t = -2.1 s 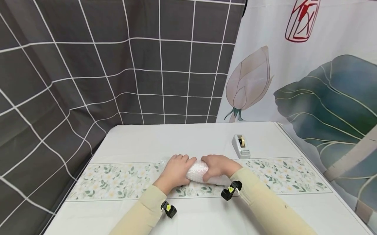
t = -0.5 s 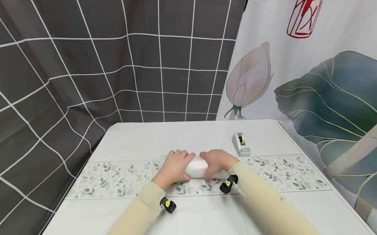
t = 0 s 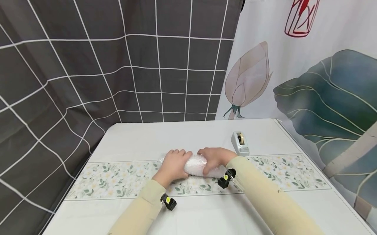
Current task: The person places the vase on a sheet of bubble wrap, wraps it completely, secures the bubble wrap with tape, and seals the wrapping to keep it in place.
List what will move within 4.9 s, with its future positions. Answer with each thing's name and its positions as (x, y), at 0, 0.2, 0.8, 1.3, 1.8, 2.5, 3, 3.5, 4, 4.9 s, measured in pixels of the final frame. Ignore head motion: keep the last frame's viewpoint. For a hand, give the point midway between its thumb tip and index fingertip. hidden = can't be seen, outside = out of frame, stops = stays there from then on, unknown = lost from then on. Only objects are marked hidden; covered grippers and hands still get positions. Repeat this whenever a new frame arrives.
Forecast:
pink and white vase in bubble wrap: (194, 165) (193, 164) (193, 164) (192, 163) (192, 163) (193, 159) (195, 155) stops
left hand: (191, 166) (190, 166) (191, 169) (191, 162) (190, 163) (189, 160) (188, 157) stops
right hand: (203, 167) (203, 165) (205, 165) (205, 167) (204, 168) (205, 159) (220, 144) (247, 148) (246, 149) (252, 154)

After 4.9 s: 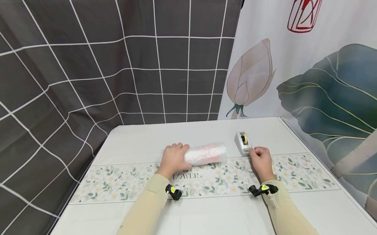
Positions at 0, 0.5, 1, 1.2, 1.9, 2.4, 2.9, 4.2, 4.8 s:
left hand: (191, 157) (191, 157) (191, 157) (191, 156) (191, 156) (194, 154) (197, 150) stops
right hand: (256, 155) (258, 157) (256, 158) (254, 161) (236, 159) (219, 165) (205, 167) (199, 168) (199, 169)

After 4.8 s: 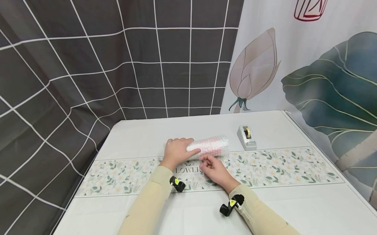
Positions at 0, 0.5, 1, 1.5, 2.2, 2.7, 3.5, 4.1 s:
right hand: (202, 164) (203, 169) (207, 150) (202, 144) (202, 146) (202, 147) (210, 146) (205, 156)

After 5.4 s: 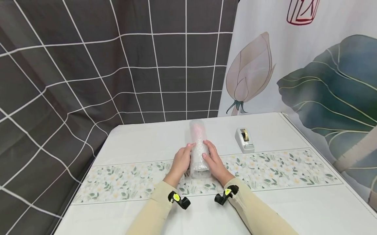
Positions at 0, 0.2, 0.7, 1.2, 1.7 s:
pink and white vase in bubble wrap: (199, 148) (198, 144) (196, 136) (194, 133) (194, 132)
left hand: (195, 144) (194, 142) (194, 136) (193, 133) (192, 132)
right hand: (206, 147) (204, 144) (202, 137) (200, 133) (200, 131)

